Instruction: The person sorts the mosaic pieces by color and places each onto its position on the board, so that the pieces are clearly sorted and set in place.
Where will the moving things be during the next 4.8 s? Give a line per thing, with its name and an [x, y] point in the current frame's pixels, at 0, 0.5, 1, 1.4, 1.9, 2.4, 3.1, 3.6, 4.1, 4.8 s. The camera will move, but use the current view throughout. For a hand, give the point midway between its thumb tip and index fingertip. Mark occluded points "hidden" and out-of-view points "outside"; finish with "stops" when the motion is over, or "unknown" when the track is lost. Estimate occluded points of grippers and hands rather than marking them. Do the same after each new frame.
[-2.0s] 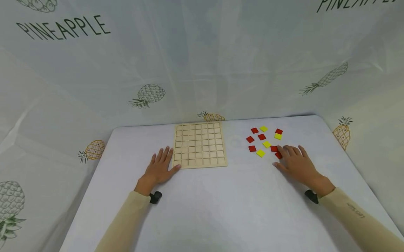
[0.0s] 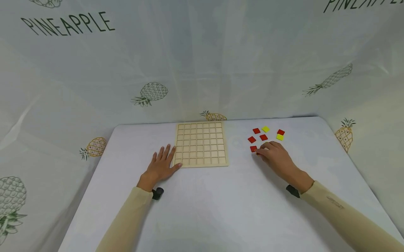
red square mosaic tile: [258, 154] [234, 153] [213, 154] [201, 150] [185, 145] [179, 145] [177, 147] stops
right hand: [262, 157] [236, 155] [216, 156] [202, 152] [186, 147] [179, 145] [176, 150] [181, 153] [203, 152] [236, 154]

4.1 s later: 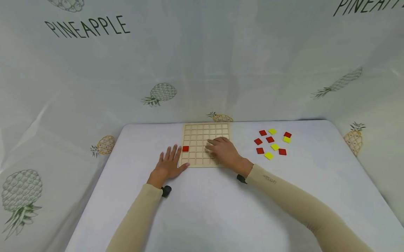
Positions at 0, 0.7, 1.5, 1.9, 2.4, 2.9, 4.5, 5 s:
red square mosaic tile: [260, 150] [260, 150] [260, 150] [260, 150] [259, 152] [258, 153] [243, 148] [230, 146]
right hand: [209, 152] [242, 155] [265, 156] [266, 155] [262, 155] [263, 156] [246, 150] [232, 147]

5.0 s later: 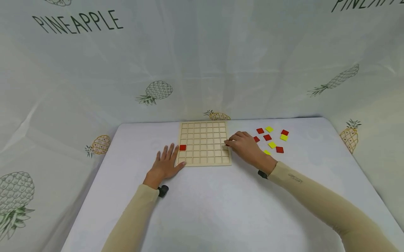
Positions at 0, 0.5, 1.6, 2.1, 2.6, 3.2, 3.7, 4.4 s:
red square mosaic tile: [227, 145] [214, 145] [194, 147] [189, 147] stops
right hand: [229, 146] [215, 147] [194, 147] [190, 148] [189, 148] [191, 150] [195, 152] [227, 154]

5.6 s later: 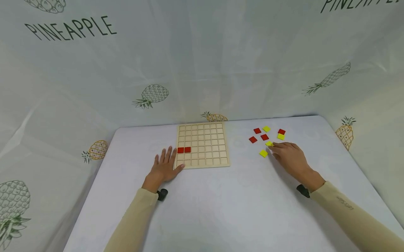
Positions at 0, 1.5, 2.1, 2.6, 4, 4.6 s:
red square mosaic tile: hidden [276, 154] [257, 150] [236, 147] [197, 149] [194, 149]
right hand: [275, 153] [280, 158] [261, 153] [239, 151] [197, 151] [193, 151]

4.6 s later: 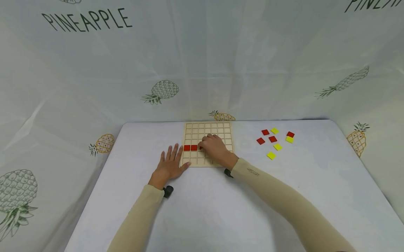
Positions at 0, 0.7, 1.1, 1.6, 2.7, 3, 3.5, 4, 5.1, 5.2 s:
red square mosaic tile: [261, 141] [261, 141] [261, 141] [261, 141] [259, 141] [257, 143] [255, 146] [243, 146] [210, 148] [208, 148]
right hand: [200, 149] [203, 151] [209, 156] [233, 152] [262, 144] [260, 146] [259, 147] [245, 147] [210, 151] [209, 151]

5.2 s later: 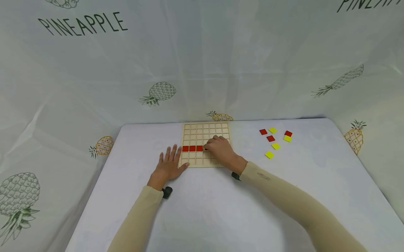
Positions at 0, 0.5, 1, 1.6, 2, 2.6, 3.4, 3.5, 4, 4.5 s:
red square mosaic tile: [271, 139] [271, 139] [271, 139] [271, 139] [271, 139] [271, 139] [271, 139] [271, 139] [267, 140] [261, 142]
right hand: [207, 151] [207, 150] [205, 150] [211, 153] [225, 154] [255, 148] [277, 142] [277, 141] [271, 143] [265, 145]

